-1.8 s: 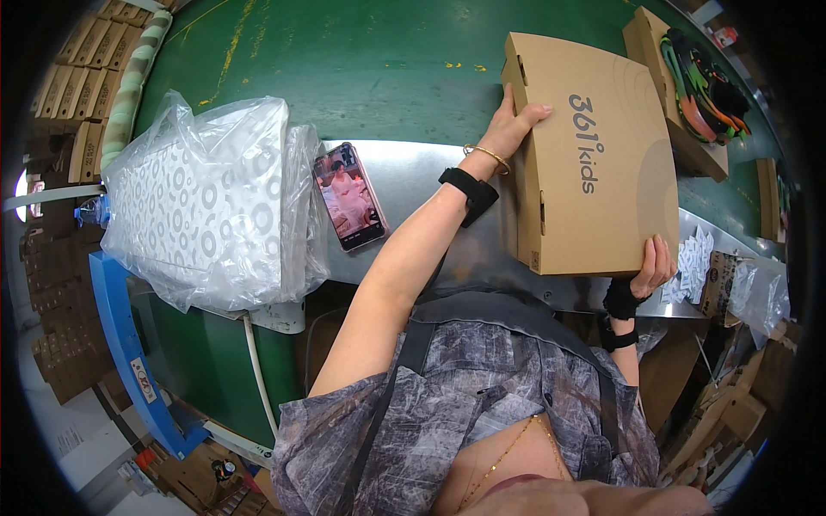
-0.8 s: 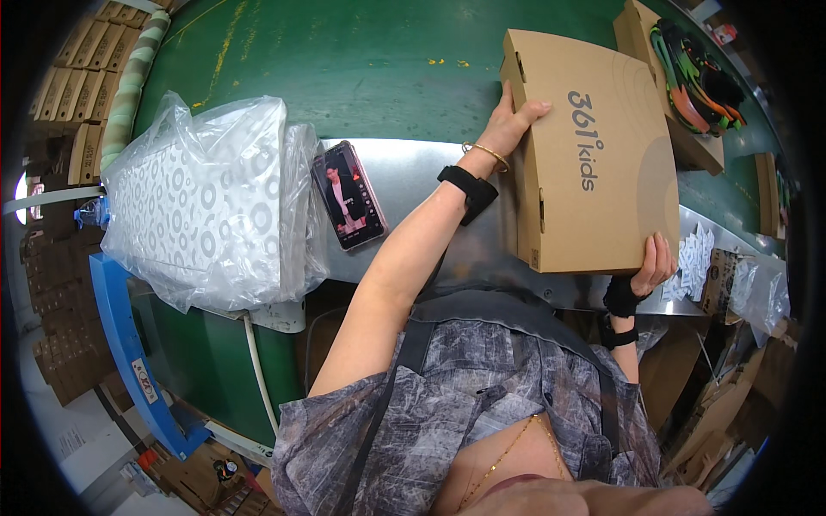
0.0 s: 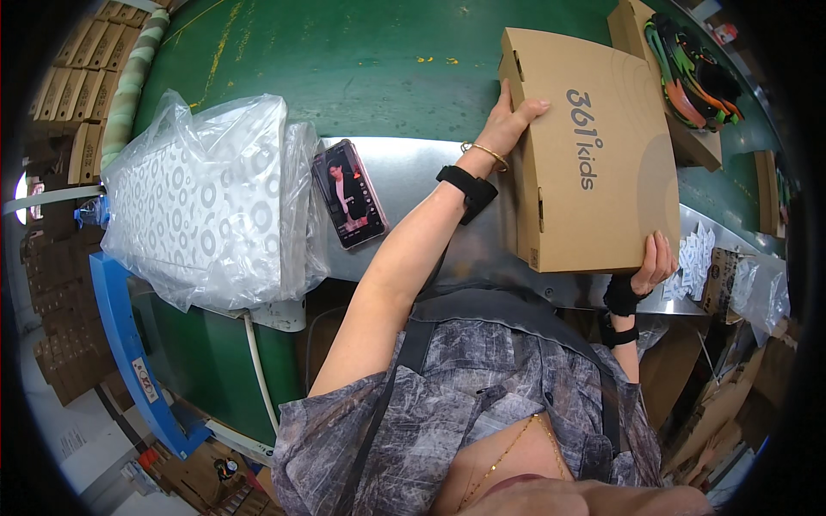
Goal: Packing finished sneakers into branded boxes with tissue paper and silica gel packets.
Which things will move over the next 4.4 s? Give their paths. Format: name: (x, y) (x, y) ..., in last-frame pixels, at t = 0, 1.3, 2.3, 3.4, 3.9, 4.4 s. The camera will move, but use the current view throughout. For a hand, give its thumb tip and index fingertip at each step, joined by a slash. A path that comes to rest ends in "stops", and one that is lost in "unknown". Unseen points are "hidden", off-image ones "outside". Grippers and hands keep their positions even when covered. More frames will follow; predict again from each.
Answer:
brown 361° kids shoebox: (590, 152) (589, 153) (144, 312) (145, 315) (145, 315) hidden
black sneaker with green and orange trim: (674, 75) (674, 75) (674, 75) (674, 75) (674, 75) (661, 64)
black sneaker with green and orange trim: (707, 76) (707, 76) (707, 76) (707, 76) (707, 76) (701, 59)
small white silica gel packet: hidden hidden (639, 239) (486, 228) (492, 225) (493, 223)
left hand: (544, 105)/(510, 81) (543, 103)/(523, 82) (160, 355)/(169, 337) (484, 231)/(475, 230) (489, 225)/(480, 222) (492, 222)/(482, 220)

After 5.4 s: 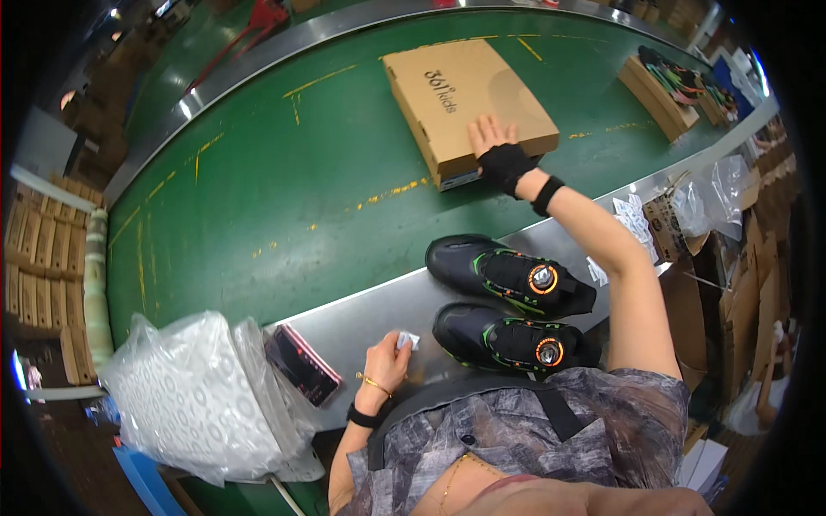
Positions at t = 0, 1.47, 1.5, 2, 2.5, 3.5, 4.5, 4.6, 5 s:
brown 361° kids shoebox: (467, 110) (383, 229) (383, 229) (383, 229) (383, 229) (383, 229) (395, 230) (398, 226) (393, 219)
black sneaker with green and orange trim: (514, 339) (514, 339) (514, 339) (514, 339) (514, 339) (514, 339) (502, 343) (502, 339) (487, 318)
white patterned tissue paper sheet: (194, 400) (194, 400) (194, 400) (192, 402) (180, 396) (383, 162) (447, 145) (446, 149) (429, 153)
small white silica gel packet: (408, 341) (400, 245) stops
left hand: (409, 343)/(404, 347) (188, 411)/(180, 407) (193, 419)/(183, 416) (224, 384)/(206, 373) (133, 437)/(134, 434) (355, 205)/(328, 181) (295, 219)/(311, 219) (296, 233)/(311, 231) (304, 256)/(322, 254)
right hand: (481, 167)/(474, 126) (585, 251)/(589, 236) (583, 250)/(586, 235) (592, 250)/(595, 236) (613, 235)/(616, 221) (547, 93)/(550, 81) (563, 375)/(573, 337) (570, 391)/(567, 355) (548, 350)/(561, 338)

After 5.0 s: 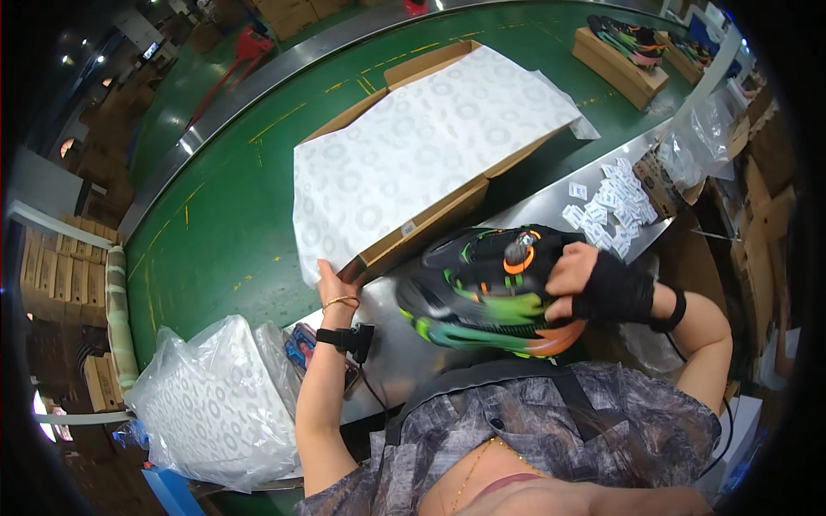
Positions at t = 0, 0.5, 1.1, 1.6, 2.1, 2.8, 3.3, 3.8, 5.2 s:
brown 361° kids shoebox: (394, 213) (379, 195) (379, 195) (379, 195) (379, 195) (361, 197) (372, 185) (368, 184) (471, 265)
black sneaker with green and orange trim: (493, 292) (382, 179) hidden hidden hidden hidden hidden hidden hidden
black sneaker with green and orange trim: (497, 241) (497, 241) (502, 258) (509, 252) (395, 235) (375, 182) hidden hidden hidden
white patterned tissue paper sheet: (419, 148) (415, 126) (418, 137) (418, 137) (418, 137) (418, 137) hidden hidden hidden
left hand: (316, 260)/(334, 258) (324, 223)/(318, 211) (438, 256)/(426, 237) (491, 281)/(482, 218) (417, 272)/(392, 230) (363, 163)/(371, 188) (292, 213)/(318, 222) (303, 201)/(322, 206) (422, 311)/(420, 291)
right hand: (553, 310)/(564, 297) (388, 175)/(401, 183) (551, 228)/(554, 222) (524, 280)/(532, 265) (519, 277)/(511, 257) (457, 183)/(461, 186) (452, 209)/(427, 194) (441, 195)/(416, 177) (431, 128)/(378, 50)

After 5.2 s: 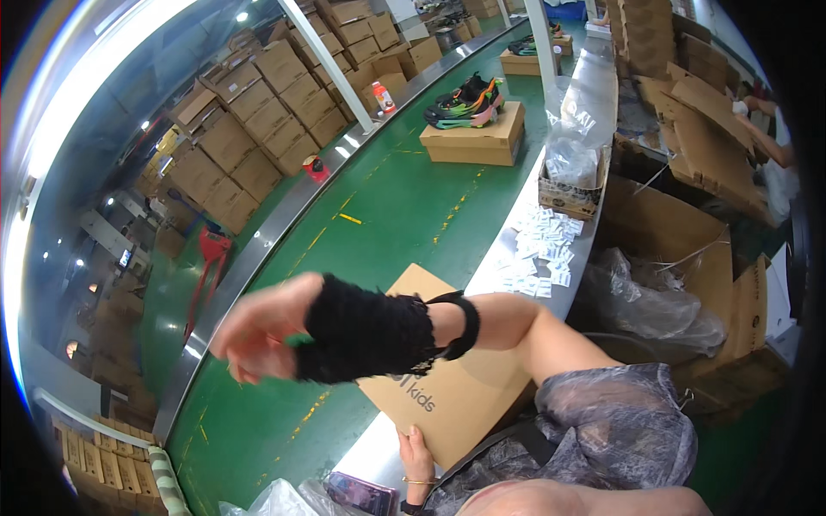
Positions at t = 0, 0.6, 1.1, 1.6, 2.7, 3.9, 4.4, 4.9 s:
brown 361° kids shoebox: (445, 374) (420, 358) (428, 360) (391, 393) (375, 408) (371, 414) (371, 414) hidden
left hand: (412, 429)/(408, 415) (415, 433)/(406, 417) (425, 432)/(411, 418) (429, 423)/(410, 414) stops
right hand: (254, 371)/(224, 357) (580, 396)/(541, 375) (517, 470)/(514, 424) (351, 401)/(393, 406) (419, 495)/(410, 504) outside (402, 505)/(398, 509) (402, 507)/outside

